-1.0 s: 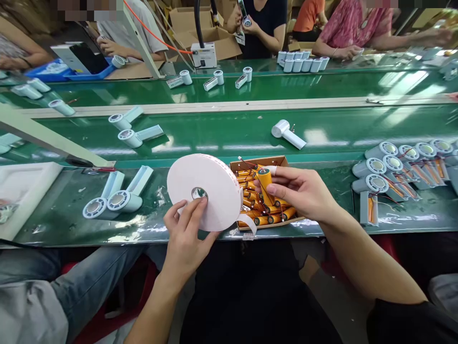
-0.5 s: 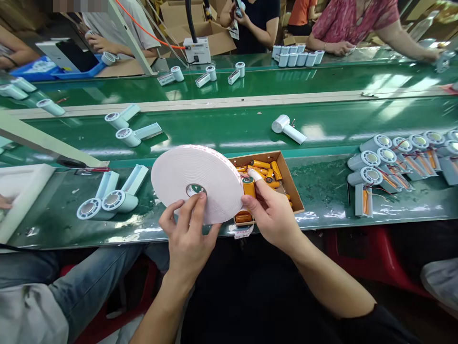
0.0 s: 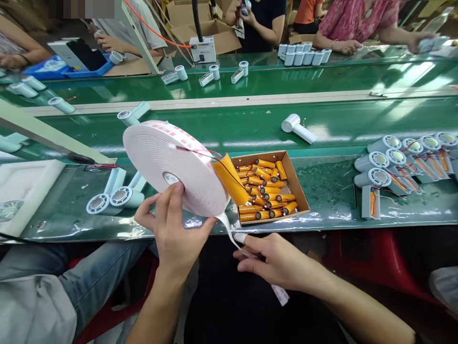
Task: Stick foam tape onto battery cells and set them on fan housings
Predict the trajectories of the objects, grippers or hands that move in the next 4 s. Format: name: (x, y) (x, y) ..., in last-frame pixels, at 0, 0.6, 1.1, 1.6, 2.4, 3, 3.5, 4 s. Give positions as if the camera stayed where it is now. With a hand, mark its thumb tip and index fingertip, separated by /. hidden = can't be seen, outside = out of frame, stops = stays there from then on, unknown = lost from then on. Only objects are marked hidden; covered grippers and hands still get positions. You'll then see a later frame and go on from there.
white foam tape roll: (175, 170) (222, 193) (182, 206) (182, 206) (182, 206) (182, 206) (179, 198) (164, 177)
orange battery cell: (230, 180) (291, 183) hidden hidden (251, 138) (255, 142) (271, 136) (298, 124)
light blue fan housing: (143, 128) (143, 128) (143, 128) (190, 118) (242, 136) (243, 137) (246, 137) (256, 134)
left hand: (210, 208)/(184, 181) (251, 219)/(232, 194) (176, 179)/(171, 168) (193, 137)/(192, 134) (240, 134)/(240, 135) (228, 157)/(228, 154) (186, 229)/(184, 204) (195, 204)/(166, 181)
right hand: (241, 263)/(236, 247) (289, 184)/(295, 164) unknown

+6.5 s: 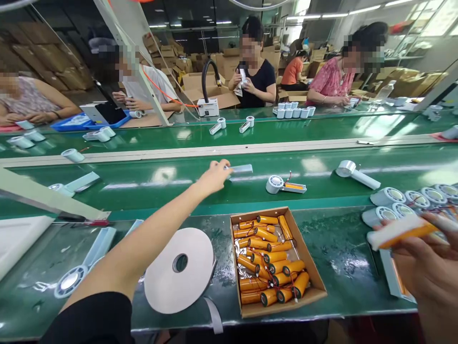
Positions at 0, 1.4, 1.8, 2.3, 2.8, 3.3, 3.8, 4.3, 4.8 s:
white foam tape roll: (180, 268) (180, 268) (180, 268) (180, 268) (180, 268) (180, 268) (180, 268) (185, 269) (150, 256)
orange battery cell: hidden (274, 189) (275, 188) (275, 190) (286, 191) (288, 189) (294, 192) (306, 230) (306, 230)
light blue fan housing: (235, 172) (266, 189) (263, 186) (266, 187) (280, 191) (282, 188) (285, 186) (296, 219) (296, 219)
left hand: (220, 184)/(231, 174) (265, 183)/(261, 177) (267, 171)/(265, 171) (272, 169)/(269, 170) (276, 173)/(276, 173) (281, 172)/(281, 173) (262, 187)/(262, 176) (190, 316)/(187, 276) (192, 299)/(171, 280)

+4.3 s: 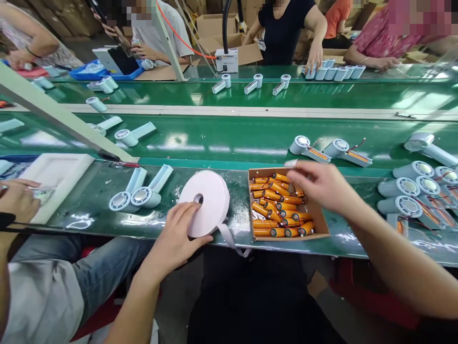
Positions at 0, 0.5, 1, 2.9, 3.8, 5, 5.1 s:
white foam tape roll: (203, 202) (176, 185) (224, 199) (212, 210) (212, 210) (222, 191) (219, 183)
orange battery cell: hidden hidden hidden (412, 183) (279, 145) (316, 148) (316, 148)
light blue fan housing: (135, 135) (135, 135) (135, 135) (230, 139) (269, 145) (305, 146) (305, 146)
left hand: (207, 234)/(205, 206) (211, 219)/(193, 206) (221, 225)/(225, 208) (223, 153)/(225, 155) (261, 139)/(261, 142) (219, 219)/(218, 201) (224, 216)/(217, 193)
right hand: (289, 176)/(285, 171) (273, 252)/(274, 244) (287, 199)/(282, 196) (403, 189)/(435, 178) (277, 151)/(276, 147) (248, 276)/(249, 263) (244, 285)/(261, 296)

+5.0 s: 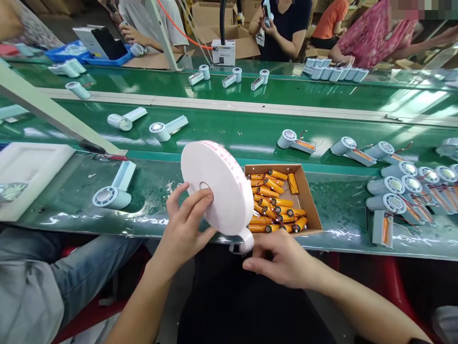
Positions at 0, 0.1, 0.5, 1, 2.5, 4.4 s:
white foam tape roll: (216, 187) (214, 179) (218, 185) (229, 190) (224, 189) (181, 204)
light blue fan housing: (167, 128) (167, 128) (167, 128) (167, 128) (167, 128) (237, 132)
left hand: (212, 216)/(213, 197) (218, 213)/(212, 189) (232, 217)/(217, 187) (232, 221)/(228, 193) (220, 218)/(225, 196) (229, 144)/(231, 142)
right hand: (242, 273)/(243, 260) (238, 283)/(254, 293) (272, 186)/(275, 183) (278, 191)/(276, 185) (250, 210)/(256, 204) (391, 196)/(412, 181)

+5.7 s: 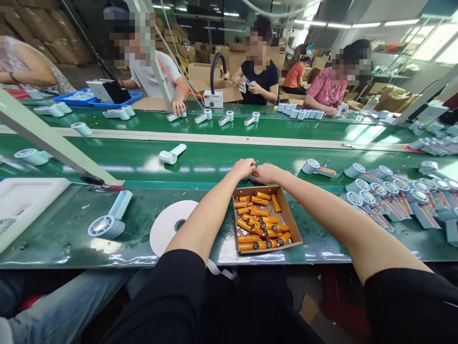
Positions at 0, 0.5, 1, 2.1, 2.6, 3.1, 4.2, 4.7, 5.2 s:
white foam tape roll: (177, 228) (177, 228) (177, 228) (147, 199) (201, 214) (214, 214) (216, 237) (186, 235) (186, 235)
orange battery cell: (255, 173) (264, 178) (263, 178) (298, 169) stops
orange battery cell: hidden hidden hidden hidden hidden hidden (315, 194) (343, 199) (309, 170)
light blue fan housing: (253, 175) (257, 179) (257, 179) (289, 165) stops
light blue fan housing: (172, 154) (172, 154) (172, 154) (172, 154) (172, 154) (172, 154) (172, 154) (211, 156) (245, 169)
left hand: (258, 170)/(255, 167) (262, 171)/(259, 168) (267, 170)/(264, 167) (195, 228)/(173, 212) (214, 243)/(201, 217) (215, 243)/(213, 218) (218, 268)/(218, 239) (204, 154)/(203, 158) (238, 181)/(242, 181)
right hand: (252, 181)/(255, 177) (262, 176)/(262, 178) (261, 182)/(262, 179) (230, 319)/(242, 319) (264, 199)/(262, 192) (266, 204)/(260, 201) (318, 198)/(323, 189) (343, 203)/(355, 191) (304, 176)/(319, 160)

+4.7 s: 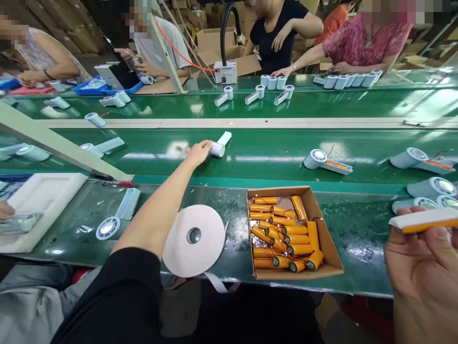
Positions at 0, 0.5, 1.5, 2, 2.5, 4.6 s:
white foam tape roll: (193, 239) (193, 239) (193, 239) (193, 239) (193, 239) (231, 235)
orange battery cell: (425, 222) (366, 172) (277, 168) (294, 169) hidden (323, 190)
light blue fan housing: (218, 145) (262, 166) (271, 165) (282, 169) (277, 174) (311, 185)
left hand: (211, 142)/(210, 145) (253, 175)/(257, 174) (269, 156)/(269, 156) (278, 157)/(277, 156) (268, 180)/(269, 168) (238, 270)/(243, 251)
right hand: (423, 228)/outside (356, 182)/(389, 157) (276, 170)/(270, 167) (288, 166)/(291, 168) unknown

